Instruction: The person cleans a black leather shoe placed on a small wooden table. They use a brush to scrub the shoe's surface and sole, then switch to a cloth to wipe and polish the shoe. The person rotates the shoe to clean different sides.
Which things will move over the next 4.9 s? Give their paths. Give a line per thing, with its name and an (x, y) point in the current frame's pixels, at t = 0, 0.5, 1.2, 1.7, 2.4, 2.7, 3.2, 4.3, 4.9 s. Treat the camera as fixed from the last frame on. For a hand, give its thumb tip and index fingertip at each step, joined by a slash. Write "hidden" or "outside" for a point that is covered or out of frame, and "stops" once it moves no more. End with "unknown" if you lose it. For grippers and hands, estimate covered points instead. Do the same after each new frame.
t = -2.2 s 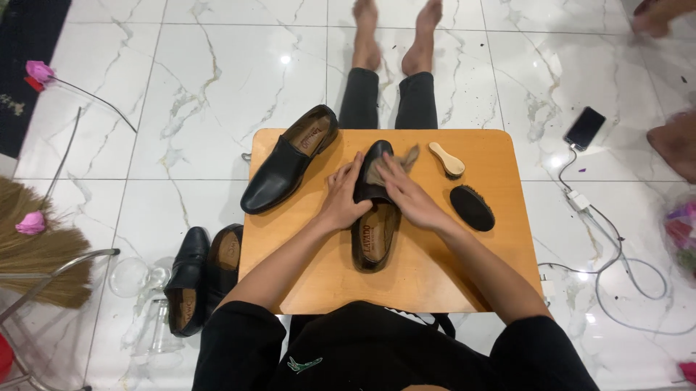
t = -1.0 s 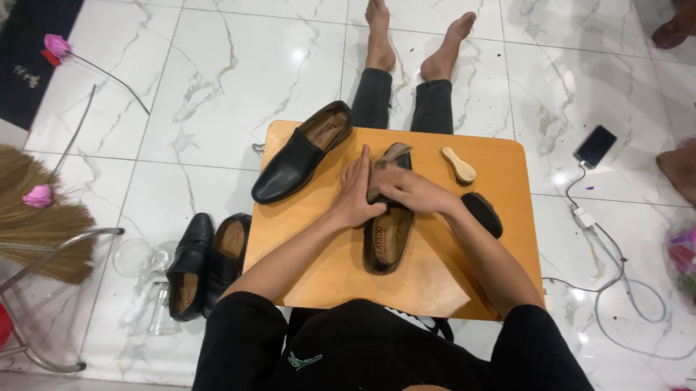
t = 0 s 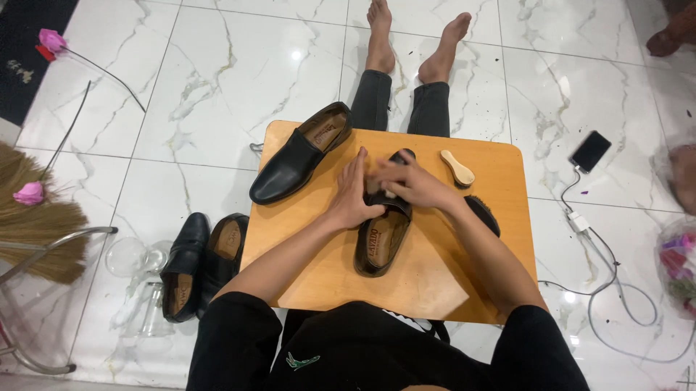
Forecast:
small gray-brown cloth: (383, 177) (394, 181) (403, 201) (418, 193) (421, 181) (413, 202) (418, 193) (386, 257) (366, 269)
left hand: (381, 205)/(364, 146) (380, 208)/(366, 149) (379, 210)/(373, 153) (378, 210)/(376, 160) stops
right hand: (382, 183)/(371, 181) (396, 181)/(383, 171) (399, 207)/(395, 196) (421, 185)/(421, 178) (422, 188)/(425, 171) (408, 216)/(414, 201) (423, 195)/(423, 186) (389, 259)/(393, 260) (372, 273)/(374, 273)

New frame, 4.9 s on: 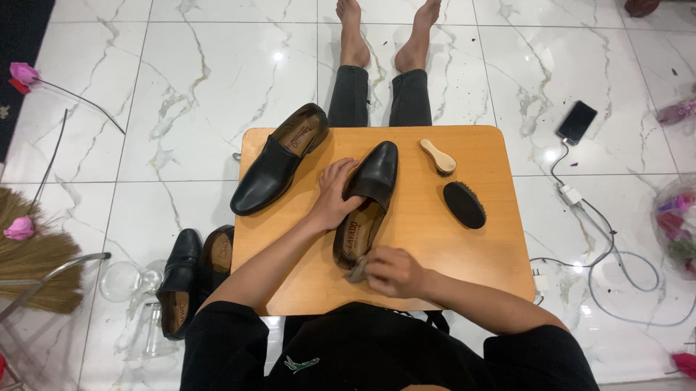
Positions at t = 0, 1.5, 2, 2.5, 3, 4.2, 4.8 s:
black leather loafer: (367, 205) (368, 202) (371, 205) (372, 224) stops
small gray-brown cloth: (358, 269) (389, 211) (403, 186) (404, 175) (411, 178) (406, 176) (391, 182)
left hand: (362, 195)/(360, 160) (366, 194)/(359, 160) (370, 199)/(374, 173) (367, 214)/(378, 174) (366, 215)/(377, 178) (370, 215)/(379, 164) (367, 216)/(362, 160)
right hand: (363, 273)/(366, 273) (387, 220)/(395, 223) (401, 192)/(401, 184) (410, 181)/(403, 165) (420, 183)/(406, 172) (417, 181)/(400, 175) (410, 181)/(388, 181)

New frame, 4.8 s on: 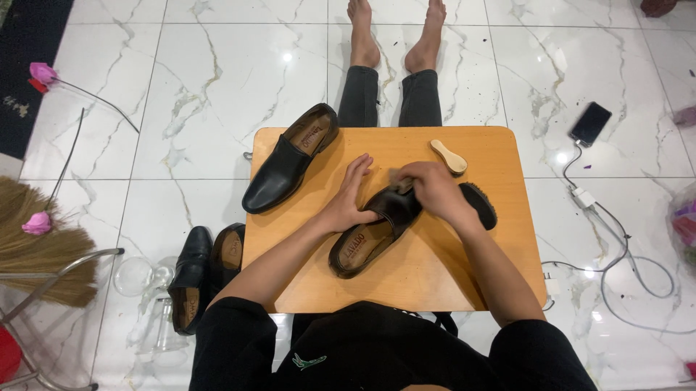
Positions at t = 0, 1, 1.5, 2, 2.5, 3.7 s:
black leather loafer: (380, 224) (382, 223) (382, 223) (380, 225) (381, 226) (378, 203)
small gray-brown cloth: (401, 181) (417, 175) (425, 190) (410, 191) (427, 181) (409, 183)
left hand: (376, 215)/(373, 159) (378, 213)/(378, 162) (376, 215)/(380, 164) (373, 218)/(378, 169) (376, 218)/(380, 169) (370, 197)/(376, 184)
right hand: (420, 181)/(398, 180) (434, 176)/(427, 183) (434, 189)/(438, 205) (419, 198)/(410, 189) (435, 184)/(424, 177) (413, 189)/(409, 174)

